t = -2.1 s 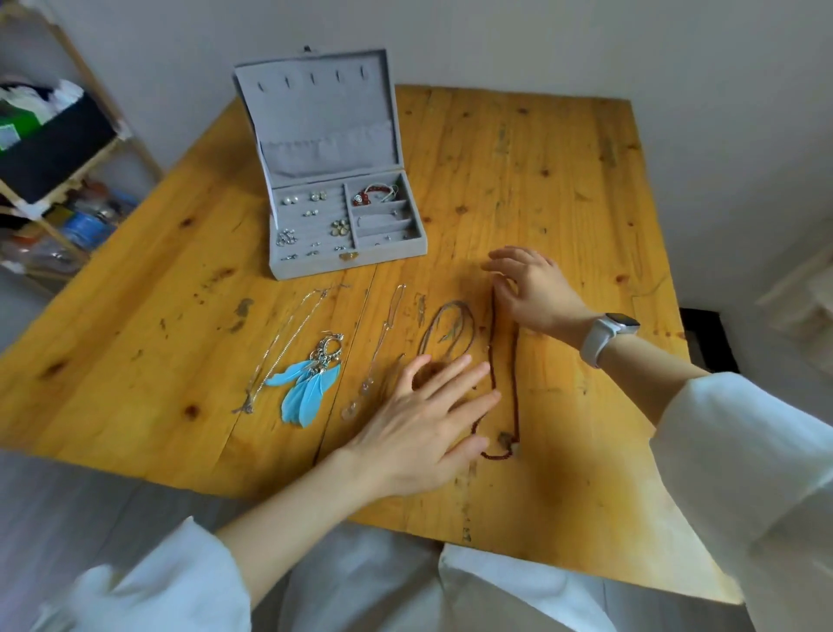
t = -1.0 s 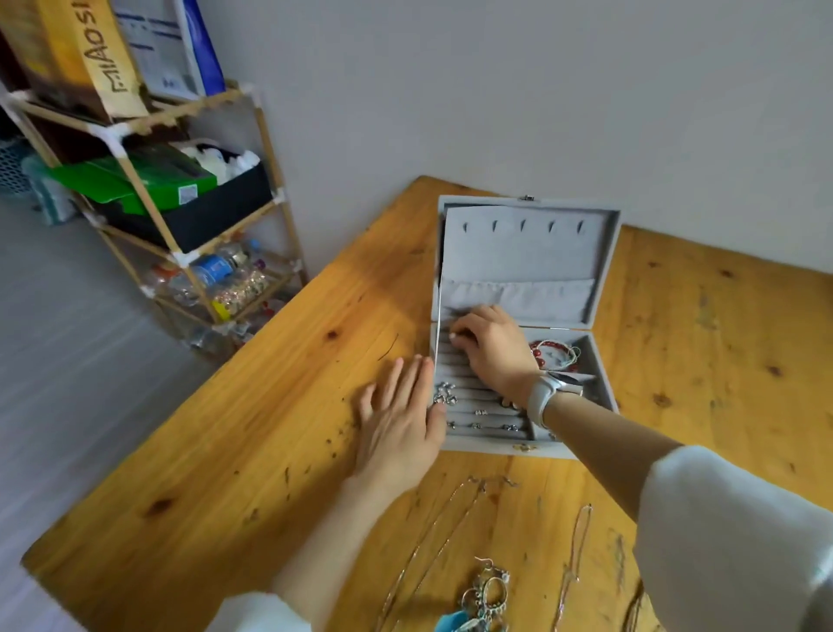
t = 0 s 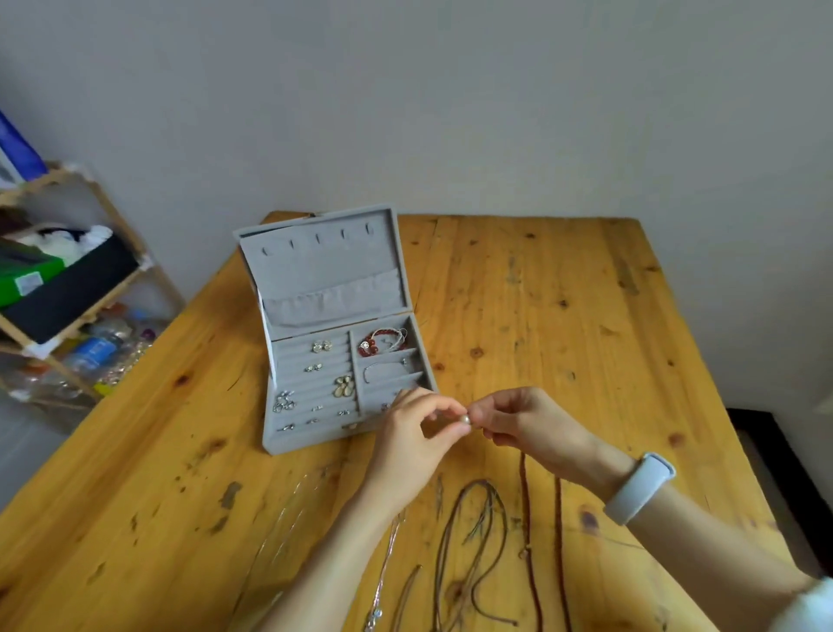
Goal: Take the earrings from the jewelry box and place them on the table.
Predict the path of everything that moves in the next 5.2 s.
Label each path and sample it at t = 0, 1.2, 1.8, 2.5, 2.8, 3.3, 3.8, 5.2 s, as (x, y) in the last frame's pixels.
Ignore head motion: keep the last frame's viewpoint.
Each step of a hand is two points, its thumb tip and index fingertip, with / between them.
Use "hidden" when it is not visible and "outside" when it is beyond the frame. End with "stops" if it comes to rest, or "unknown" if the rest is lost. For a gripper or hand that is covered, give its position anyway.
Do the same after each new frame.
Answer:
large pearl earring: (465, 420) (466, 349) (468, 350) (475, 347) (475, 347) (490, 348) hidden hidden
large pearl earring: hidden (480, 350) (476, 354) (483, 366) (478, 363) (489, 370) (479, 365) hidden
left hand: (468, 425)/(470, 414) (468, 348)/(466, 341) (467, 346)/(470, 337) (438, 343)/(441, 325) (418, 374)/(420, 356) (430, 378)/(430, 363) (478, 407)/(478, 401) (319, 378)/(328, 364)
right hand: (464, 414)/(461, 422) (478, 347)/(482, 341) (478, 350)/(476, 342) (483, 361)/(485, 336) (475, 364)/(475, 355) (491, 347)/(490, 341) (479, 360)/(472, 347) (377, 336)/(368, 326)

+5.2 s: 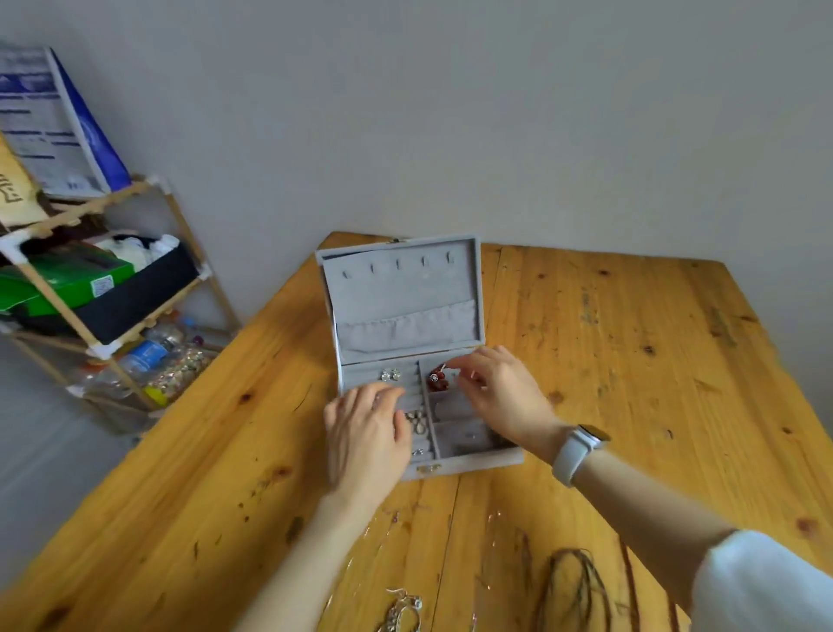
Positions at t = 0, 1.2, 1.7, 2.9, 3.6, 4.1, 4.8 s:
gold flower earring: (384, 377) (455, 389) (537, 437) (576, 428) stops
gold flower earring: (394, 375) (583, 391) (575, 437) (593, 424) stops
small pearl earring: (387, 398) (387, 398) (387, 398) (387, 398) (387, 398) (427, 396) (491, 393)
left hand: (399, 413)/(404, 398) (454, 390)/(455, 384) (538, 446)/(537, 437) (567, 430)/(565, 408) (409, 451)/(415, 431) (329, 432)/(330, 410) (385, 391)/(388, 389)
right hand: (459, 373)/(449, 361) (571, 394)/(572, 380) (578, 439)/(586, 430) (591, 422)/(590, 404) (534, 438)/(517, 424) (388, 394)/(381, 381) (493, 393)/(492, 393)

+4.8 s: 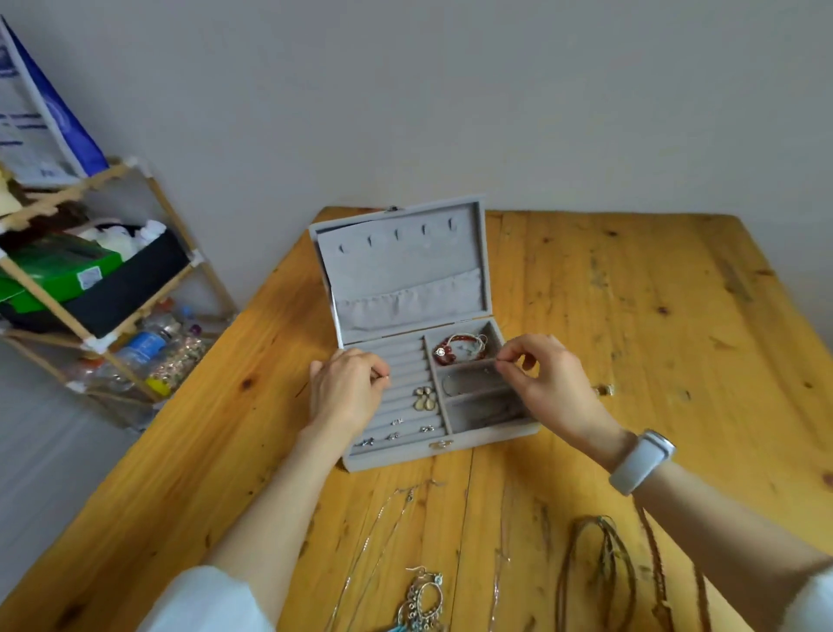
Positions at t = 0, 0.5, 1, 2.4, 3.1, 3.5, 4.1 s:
small pearl earring: (387, 378) (613, 413) (637, 391) stops
small pearl earring: (496, 364) (668, 414) (652, 388) stops
silver dangling earring: (354, 413) (354, 413) (354, 413) (354, 413) (363, 386) (647, 465) (695, 405)
silver dangling earring: (364, 412) (364, 412) (364, 412) (364, 411) (527, 384) (748, 475) (724, 404)
left hand: (386, 368)/(389, 366) (616, 413)/(615, 409) (640, 378)/(636, 372) (343, 432)/(335, 410) (364, 386)/(367, 384) (641, 445)/(651, 452) (702, 376)/(696, 378)
right hand: (498, 363)/(497, 363) (664, 416)/(664, 414) (655, 384)/(653, 379) (364, 396)/(355, 389) (535, 381)/(532, 379) (739, 467)/(736, 470) (722, 390)/(706, 387)

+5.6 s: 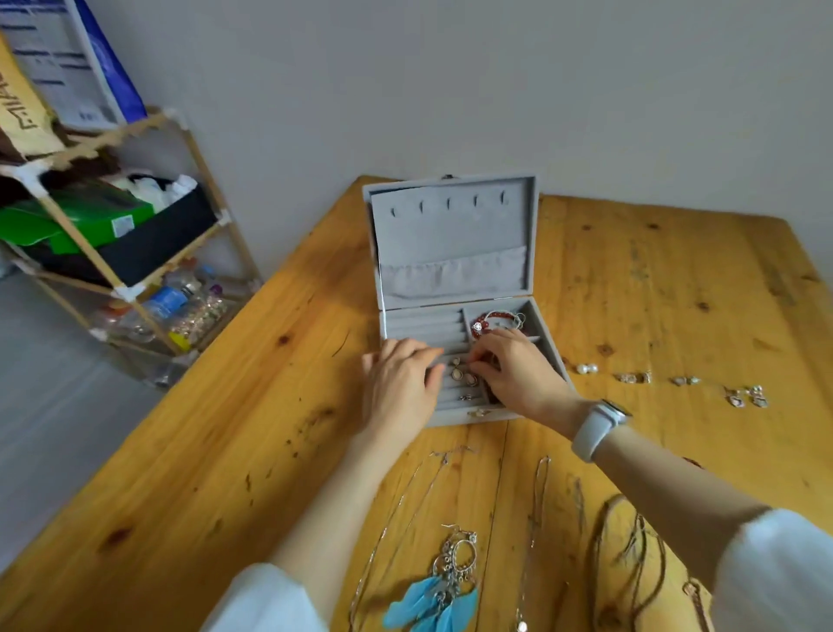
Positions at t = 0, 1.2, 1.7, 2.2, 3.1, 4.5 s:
yellow teardrop earring: (456, 369) (812, 509) (799, 408) hidden hidden (804, 410)
yellow teardrop earring: (469, 370) outside (824, 417) hidden hidden (817, 414)
tiny stud earring: (438, 389) (438, 389) (438, 389) (438, 389) (431, 394) (610, 420)
left hand: (441, 360)/(443, 344) (808, 478)/(803, 486) (804, 388)/(792, 388) (722, 369)/(724, 358) (382, 401)/(377, 383) (590, 458)/(575, 443)
right hand: (472, 360)/(470, 360) outside (818, 398)/(801, 395) (805, 379)/(777, 366) (429, 382)/(419, 375) (614, 413)/(608, 410)

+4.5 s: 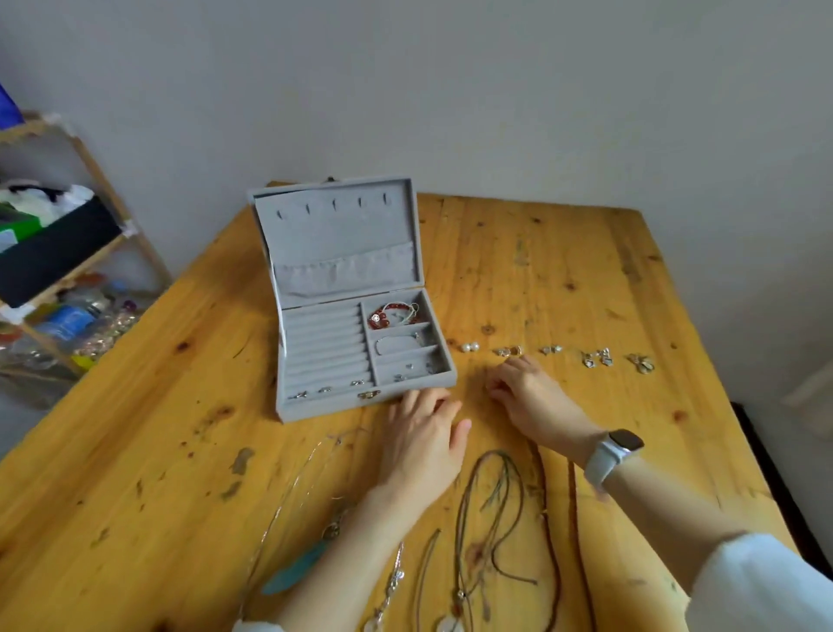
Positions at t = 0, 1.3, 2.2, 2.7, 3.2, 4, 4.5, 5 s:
small silver crystal earring: (293, 397) hidden (274, 386) (274, 394) (517, 406) (524, 389) stops
small silver crystal earring: (303, 394) hidden (302, 392) (360, 344) (556, 393) (535, 391) stops
left hand: (466, 421)/(460, 411) (335, 398)/(341, 383) (274, 383)/(274, 385) (274, 396)/(282, 378) (517, 402)/(520, 399) (453, 384)/(454, 368) (314, 386)/(328, 374) (330, 382)/(334, 383)
right hand: (491, 381)/(489, 380) (413, 372)/(403, 368) (304, 381)/(290, 379) (366, 341)/(359, 343) (560, 394)/(553, 389) (545, 376)/(529, 364) (397, 392)/(387, 359) (398, 404)/(390, 357)

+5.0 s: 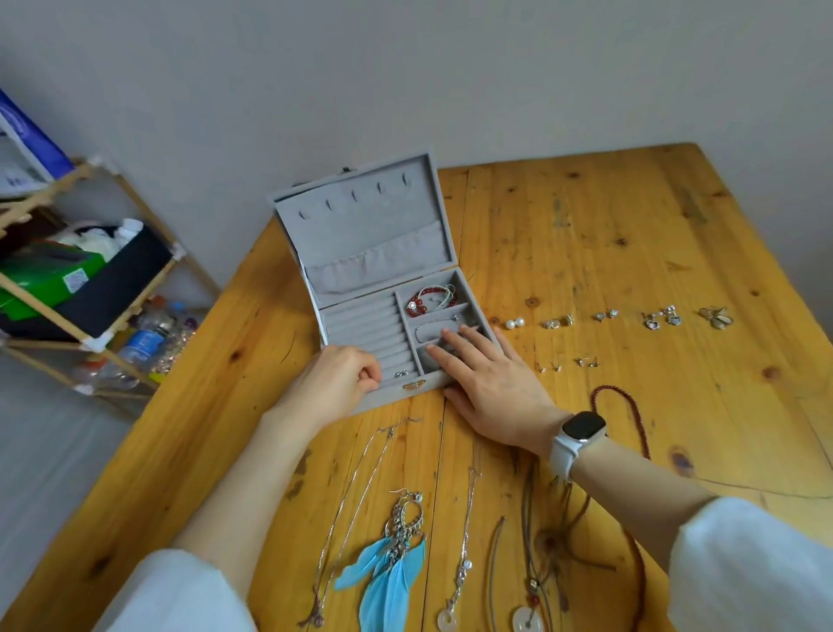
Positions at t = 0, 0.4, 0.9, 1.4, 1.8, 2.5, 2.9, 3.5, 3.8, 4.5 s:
small silver stud earrings: (377, 384) (376, 384) (445, 359) (638, 363) (639, 369) (627, 364) hidden hidden hidden hidden
dark silver stud earrings: (401, 375) (401, 375) (401, 375) (401, 375) (401, 375) (401, 375) (401, 375) (389, 374) (396, 375) (408, 341)
left hand: (375, 377)/(379, 377) (373, 377)/(378, 382) (443, 352)/(446, 357) (635, 354)/(638, 358) (626, 362)/(629, 339) (612, 380)/(608, 357) (504, 371)/(504, 355) (364, 401)/(343, 371) (363, 395)/(340, 364) (369, 395)/(342, 365)
right hand: (446, 391)/(432, 344) (446, 392)/(430, 348) (543, 351)/(525, 315) (681, 376)/(661, 352) (681, 373)/(663, 351) (669, 382)/(643, 349) (628, 367)/(594, 354) (423, 369)/(397, 376) (411, 357)/(413, 366) (417, 334)/(413, 341)

